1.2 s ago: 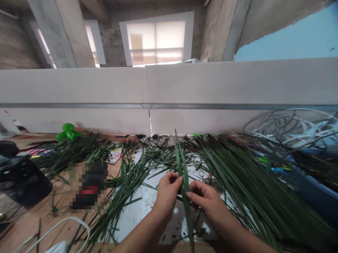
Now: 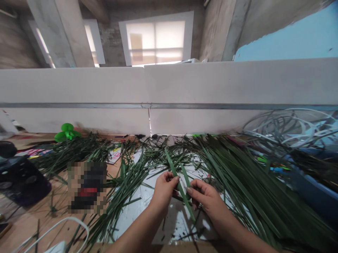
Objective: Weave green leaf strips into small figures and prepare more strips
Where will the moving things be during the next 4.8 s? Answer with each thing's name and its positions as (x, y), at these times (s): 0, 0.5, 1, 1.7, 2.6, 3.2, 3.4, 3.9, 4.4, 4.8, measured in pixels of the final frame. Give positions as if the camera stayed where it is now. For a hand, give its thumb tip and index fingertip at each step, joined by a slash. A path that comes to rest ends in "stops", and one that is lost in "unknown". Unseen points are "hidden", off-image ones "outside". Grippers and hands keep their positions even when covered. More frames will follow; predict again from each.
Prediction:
long split green leaf strip: (181, 187) (173, 182) (183, 185) (190, 185) (187, 186) (189, 187) (185, 187) (185, 188) (191, 186) (189, 187)
left hand: (182, 175)/(176, 178) (172, 172)/(167, 175) (187, 179)/(182, 182) (196, 183)/(188, 188) (192, 181)/(188, 185) (191, 181)/(186, 186) (191, 181)/(186, 184) (187, 180)/(183, 182) (196, 184)/(187, 190) (190, 182)/(185, 187)
right hand: (186, 187)/(189, 193) (191, 181)/(194, 186) (191, 177)/(190, 174) (191, 179)/(194, 186) (189, 183)/(191, 185) (192, 180)/(193, 184) (189, 183)/(189, 186) (186, 189)/(190, 193) (193, 179)/(197, 183) (193, 178)/(194, 182)

